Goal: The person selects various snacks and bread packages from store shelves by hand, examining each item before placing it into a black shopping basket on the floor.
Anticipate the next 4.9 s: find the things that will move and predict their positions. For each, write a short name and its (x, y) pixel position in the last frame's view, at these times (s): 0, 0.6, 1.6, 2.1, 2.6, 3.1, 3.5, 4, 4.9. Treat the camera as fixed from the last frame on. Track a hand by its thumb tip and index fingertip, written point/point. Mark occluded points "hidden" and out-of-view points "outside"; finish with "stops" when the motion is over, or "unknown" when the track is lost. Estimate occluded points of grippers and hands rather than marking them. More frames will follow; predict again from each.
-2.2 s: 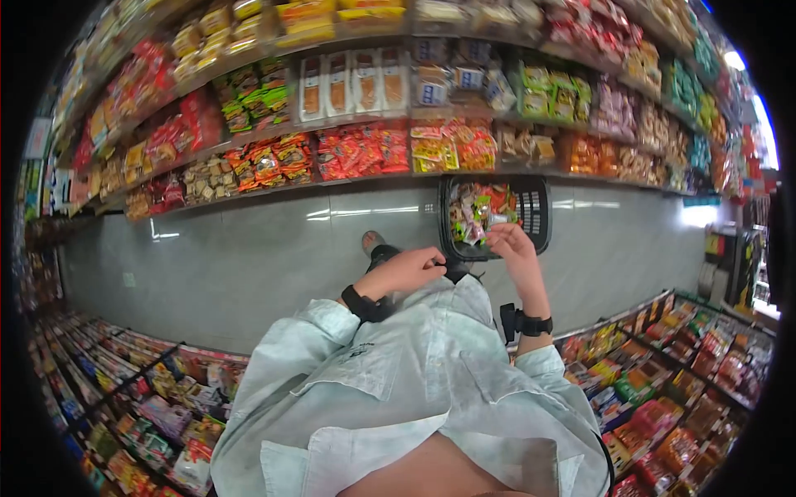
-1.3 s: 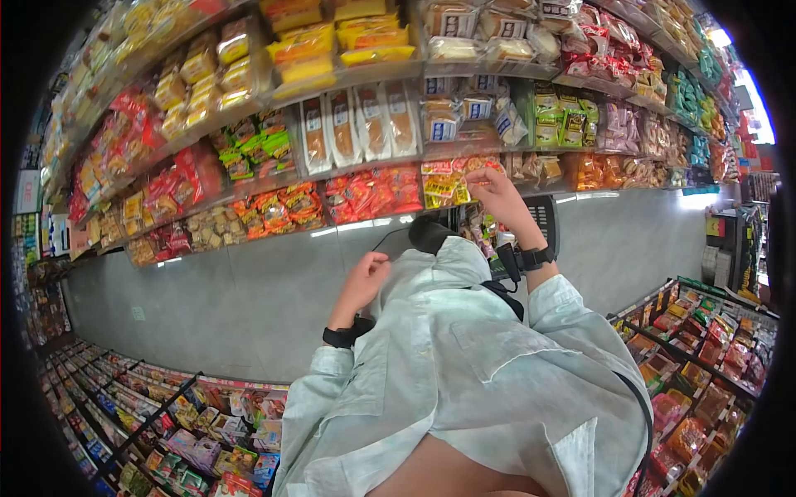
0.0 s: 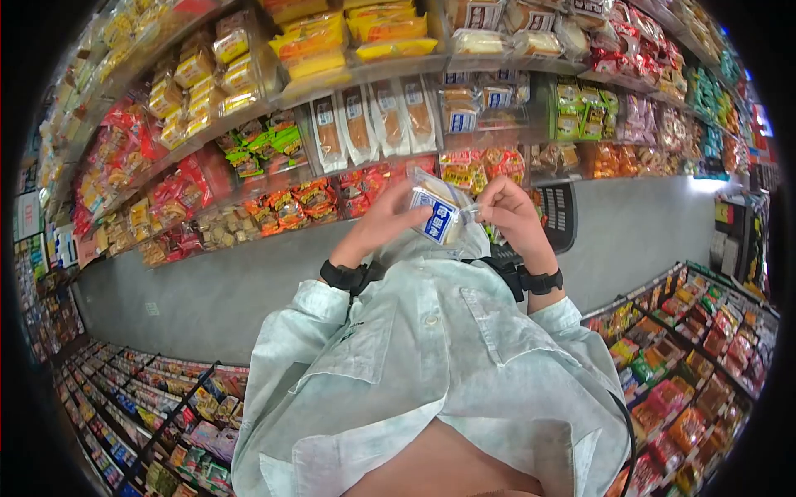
clear bread pack with blue label: (442, 212) (434, 286) (480, 428) (486, 420) (537, 367) (558, 317) (598, 267) (521, 216) (521, 216)
left hand: (430, 209)/(429, 181) (423, 282)/(428, 271) (482, 437)/(483, 416) (490, 431)/(490, 407) (549, 374)/(540, 350) (571, 314)/(553, 304) (591, 287)/(580, 268) (576, 320)/(564, 311) (364, 307)/(365, 311)
right hand: (481, 212)/(484, 201) (448, 318)/(464, 294) (483, 434)/(490, 426) (494, 424)/(498, 417) (538, 384)/(544, 374) (569, 334)/(579, 316) (608, 292)/(611, 279) (583, 319)/(577, 308) (492, 331)/(485, 319)

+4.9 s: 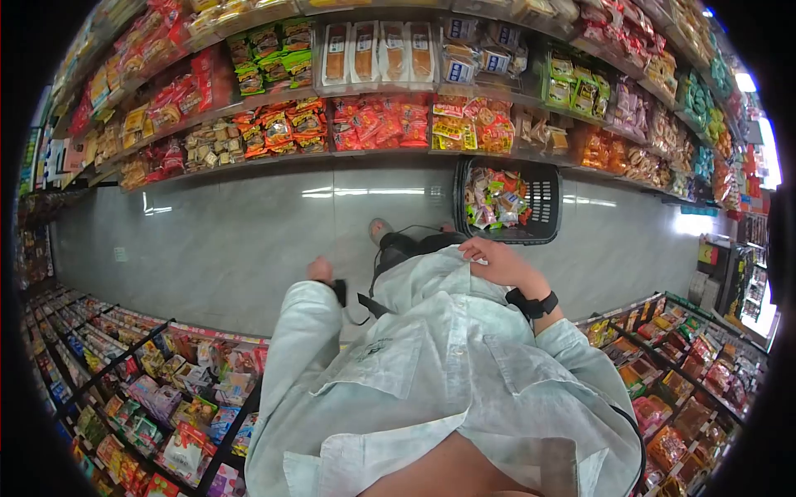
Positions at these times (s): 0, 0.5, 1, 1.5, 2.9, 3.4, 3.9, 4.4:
clear bread pack with blue label: (458, 68) (458, 68) (458, 68) (466, 68) (429, 325) (428, 350) (464, 330) (490, 250)
left hand: (331, 256)/(331, 260) (345, 309)/(347, 309) (354, 244)/(357, 245) (338, 182)/(343, 184) (458, 347)/(455, 330) (486, 398)/(480, 386) (530, 352)/(523, 345) (570, 234)/(559, 232)
right hand: (470, 265)/(464, 251) (446, 175)/(434, 168) (474, 71)/(477, 61) (478, 72)/(490, 69) (484, 373)/(482, 369) (485, 413)/(481, 409) (538, 381)/(534, 377) (566, 287)/(574, 269)

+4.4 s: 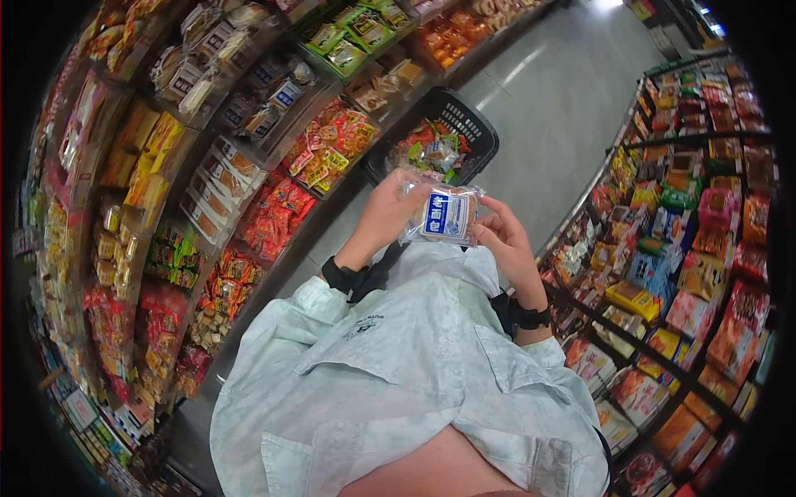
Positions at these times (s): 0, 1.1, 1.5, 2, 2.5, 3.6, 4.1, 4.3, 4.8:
clear bread pack with blue label: (444, 214) (409, 178) stops
red-wrapped red bean bun: hidden hidden hidden hidden (151, 375) (142, 357) (131, 385) (161, 399) (267, 470)
left hand: (427, 186)/(424, 189) (475, 240)/(462, 232) (441, 274)/(429, 264) (319, 355)/(309, 350) (301, 374)/(298, 371) (168, 346)/(153, 338) (165, 371)/(158, 361) (194, 392)/(190, 373) (266, 421)/(276, 407)
right hand: (478, 228)/(476, 199) (484, 202)/(475, 196) (444, 239)/(437, 232) (340, 361)/(331, 352) (266, 372)/(264, 367) (206, 356)/(206, 347) (213, 382)/(212, 367) (216, 390)/(215, 372) (311, 431)/(309, 419)

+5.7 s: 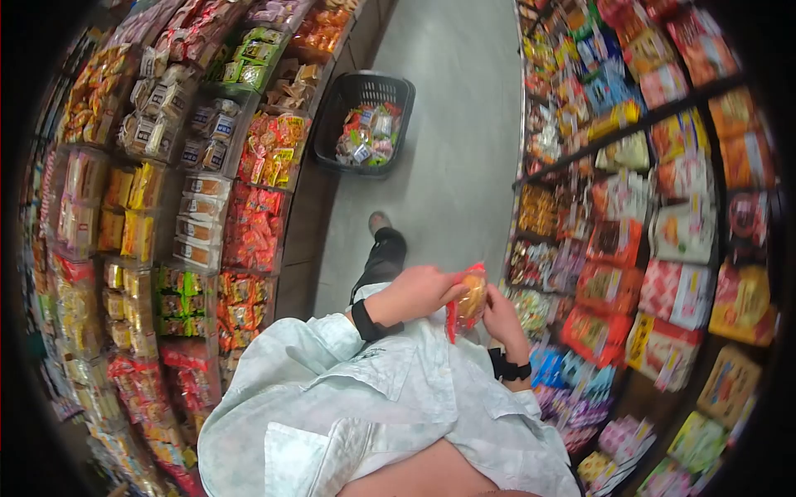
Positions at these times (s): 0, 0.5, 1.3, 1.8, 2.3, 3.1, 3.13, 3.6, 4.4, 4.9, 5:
red-wrapped red bean bun: (466, 299) (305, 59) (360, 115) stops
red-wrapped red bean bun: (188, 362) (188, 362) (188, 362) (188, 362) (188, 362) (188, 362) (188, 362) (185, 356) (272, 438) (316, 424) (328, 414)
left hand: (463, 290)/(455, 285) (321, 114)/(334, 117) (424, 150)/(414, 157) (421, 214)/(409, 216) (371, 373)/(369, 374) (336, 437)/(339, 434) (332, 440)/(335, 437) (282, 447)/(282, 444) (248, 469)/(244, 455) (282, 472)/(266, 457) (293, 465)/(278, 449)
right hand: (478, 300)/(475, 289) (406, 122)/(405, 111) (393, 125)/(387, 128) (400, 183)/(393, 183) (359, 317)/(352, 313) (189, 357)/(194, 354) (181, 357)/(187, 354) (168, 357)/(170, 355) (263, 481)/(259, 475) (283, 462)/(279, 449) (300, 452)/(295, 441)

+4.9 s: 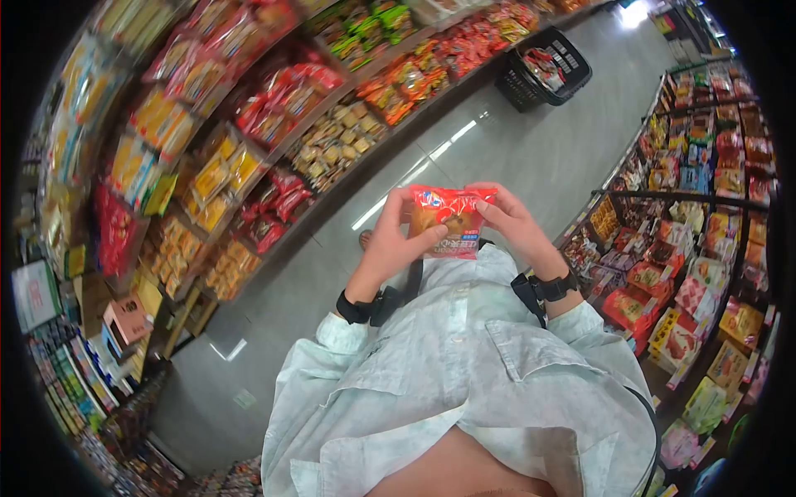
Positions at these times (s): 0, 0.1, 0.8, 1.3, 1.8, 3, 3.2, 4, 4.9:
red-wrapped red bean bun: (446, 221) (464, 218) (529, 216) (575, 159) (548, 114) (552, 80) stops
yellow lotus root snack packet: hidden hidden hidden hidden hidden hidden hidden (520, 44) (582, 66)
left hand: (442, 229)/(427, 195) (480, 221)/(466, 189) (599, 163)/(590, 166) (621, 100)/(603, 94) (602, 53)/(590, 53) (584, 42)/(570, 38) (559, 33)/(546, 31) (548, 12)/(541, 14) (627, 34)/(619, 29)
right hand: (478, 205)/(467, 191) (513, 202)/(502, 190) (610, 178)/(606, 183) (636, 109)/(628, 108) (610, 63)/(604, 60) (621, 38)/(617, 36) (619, 28)/(615, 27) (622, 28)/(619, 29) (639, 47)/(637, 48)

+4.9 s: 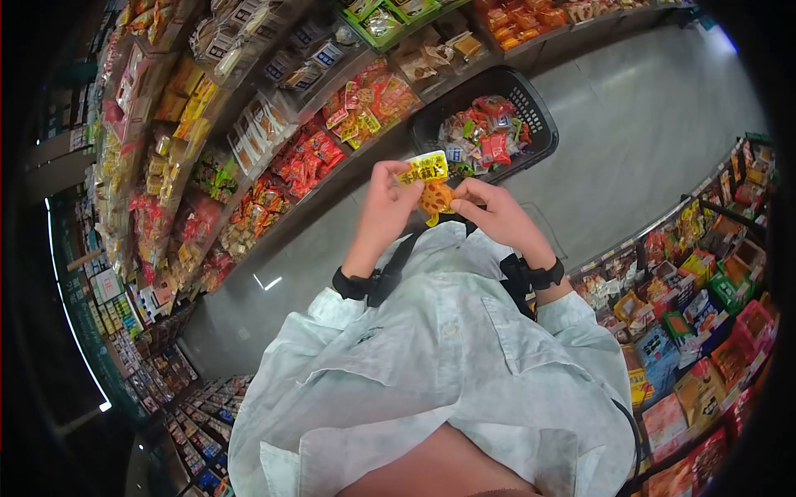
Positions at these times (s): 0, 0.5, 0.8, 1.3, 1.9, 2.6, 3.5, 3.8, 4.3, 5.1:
yellow lotus root snack packet: (430, 186) (450, 242) (440, 293) (464, 298) (505, 278) (439, 189) (439, 189) (439, 189) hidden hidden
left hand: (420, 182)/(407, 168) (416, 299)/(409, 279) (396, 345)/(393, 332) (438, 360)/(434, 351) (505, 340)/(506, 330) (451, 228)/(452, 205) (439, 289)/(434, 278) (446, 294)/(440, 280) (378, 310)/(380, 298) (305, 253)/(305, 253)
right hand: (455, 205)/(457, 203) (448, 299)/(452, 299) (419, 353)/(425, 348) (462, 362)/(467, 353) (530, 341)/(533, 330) (525, 201)/(533, 186) (460, 226)/(459, 222) (446, 238)/(446, 234) (415, 284)/(417, 278) (407, 141)/(413, 144)

